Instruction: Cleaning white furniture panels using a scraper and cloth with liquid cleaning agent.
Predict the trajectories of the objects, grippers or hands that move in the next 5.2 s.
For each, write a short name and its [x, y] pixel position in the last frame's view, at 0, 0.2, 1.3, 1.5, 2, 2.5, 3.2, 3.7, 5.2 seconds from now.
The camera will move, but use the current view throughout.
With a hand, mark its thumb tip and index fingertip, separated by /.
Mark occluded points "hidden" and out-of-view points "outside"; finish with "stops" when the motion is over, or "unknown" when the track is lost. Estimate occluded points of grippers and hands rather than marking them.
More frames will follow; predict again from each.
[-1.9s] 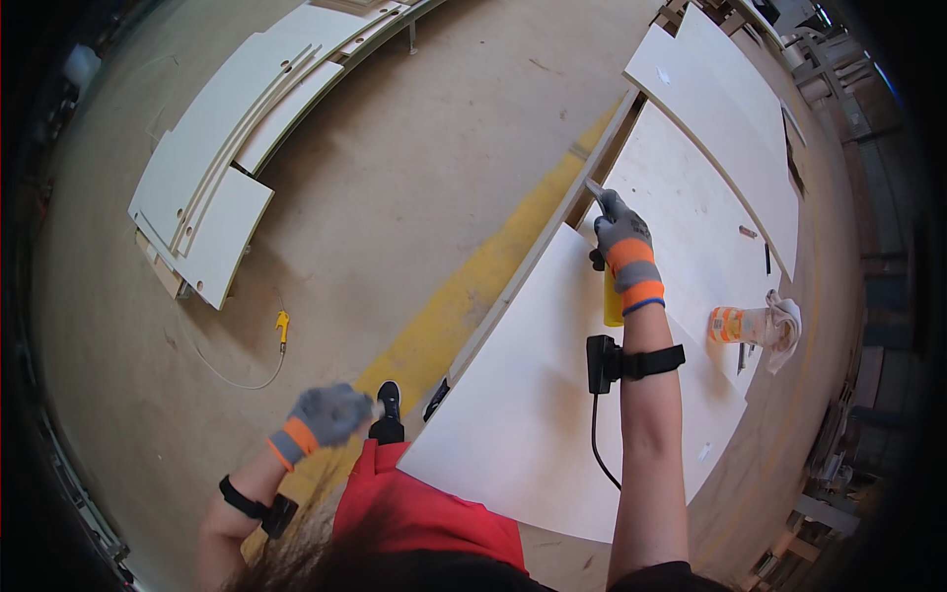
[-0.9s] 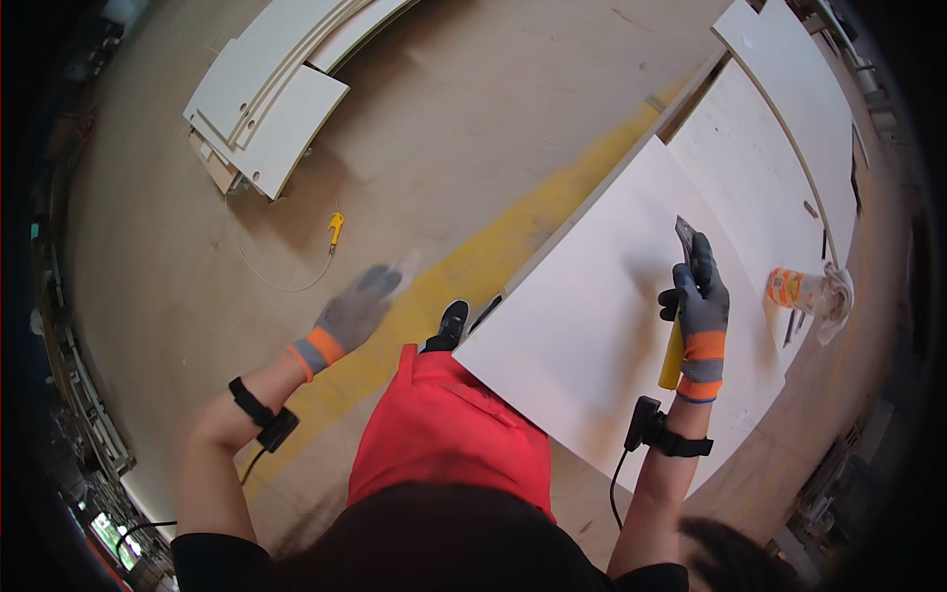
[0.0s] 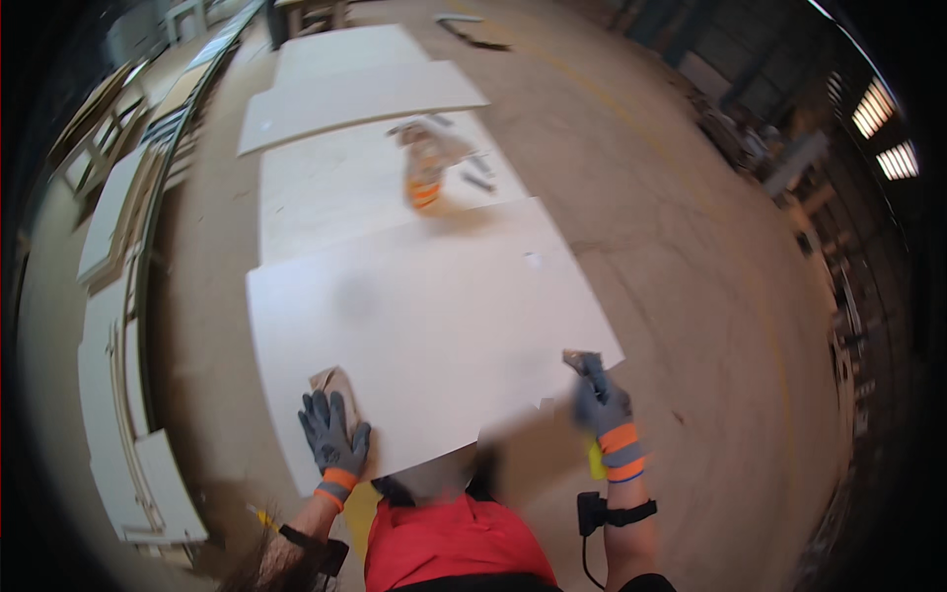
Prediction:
yellow-handled scraper: [589, 417] [606, 442] [583, 389] [566, 372] [599, 348] [611, 325] [515, 290] [301, 211] [315, 207]
small dirty beige rag: [336, 394] [392, 353] [385, 440] [232, 475] [355, 279] [556, 317] [197, 294] [220, 545] [278, 208]
larger white cloth: [435, 145] [435, 145] [435, 145] [435, 145] [435, 145] [435, 145] [435, 145] [435, 145] [463, 175]
plastic bottle with yellow cap and orange label: [425, 178] [425, 178] [425, 178] [425, 178] [425, 178] [425, 178] [425, 178] [425, 178] [393, 162]
left hand: [365, 430]/[335, 395] [411, 386]/[389, 352] [389, 482]/[390, 454] [265, 478]/[242, 457] [378, 298]/[357, 277] [560, 343]/[564, 321] [218, 306]/[199, 296] [206, 535]/[197, 529] [400, 188]/[382, 158]
right hand: [582, 392]/[586, 358] [606, 410]/[614, 382] [580, 363]/[586, 333] [557, 345]/[561, 316] [594, 320]/[597, 299] [604, 299]/[604, 280] [495, 273]/[486, 246] [302, 226]/[286, 202] [478, 174]/[468, 175]

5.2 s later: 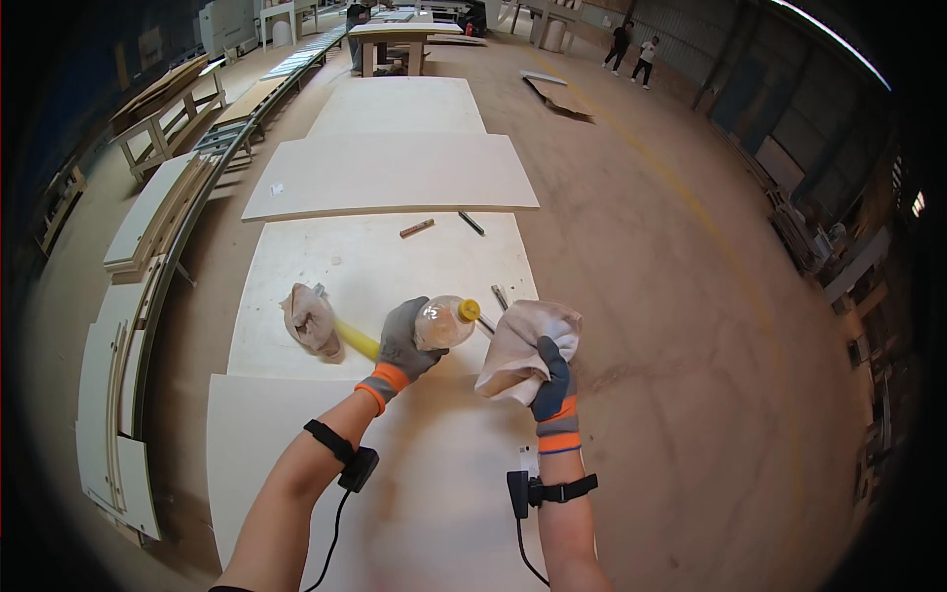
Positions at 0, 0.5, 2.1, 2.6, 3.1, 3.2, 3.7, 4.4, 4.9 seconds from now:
larger white cloth: [525, 348] [519, 388] [551, 408] [558, 441] [563, 427] [563, 425] [568, 412] outside [556, 481]
left hand: [447, 346]/[433, 303] [445, 336]/[479, 312] [488, 491]/[475, 453] [491, 485]/[480, 448] [492, 485]/[485, 447] [502, 480]/[495, 445] [488, 482]/[480, 446] [482, 474]/[476, 436] [477, 479]/[469, 441]
right hand: [544, 343]/[533, 337] [556, 380]/[525, 365] [549, 416]/[558, 394] [556, 447]/[570, 417] [552, 450]/[550, 411] [560, 449]/[553, 414] [565, 419]/[570, 396] outside [555, 493]/[579, 462]

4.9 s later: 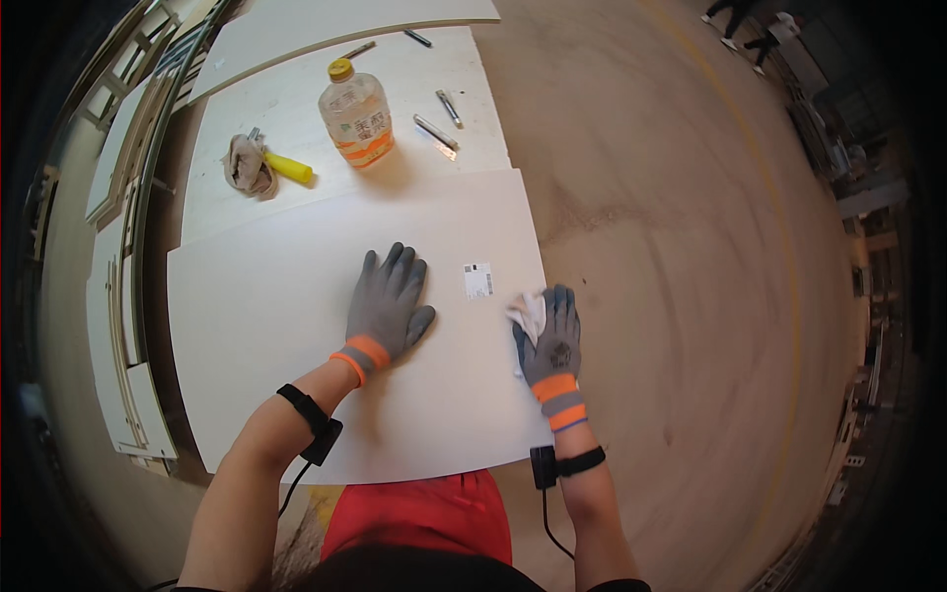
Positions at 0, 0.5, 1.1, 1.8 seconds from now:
larger white cloth: [528, 317] [514, 332] [466, 356] [475, 326]
right hand: [524, 330]/[551, 293] [511, 350]/[522, 301] [455, 368]/[466, 319] [472, 341]/[485, 295]

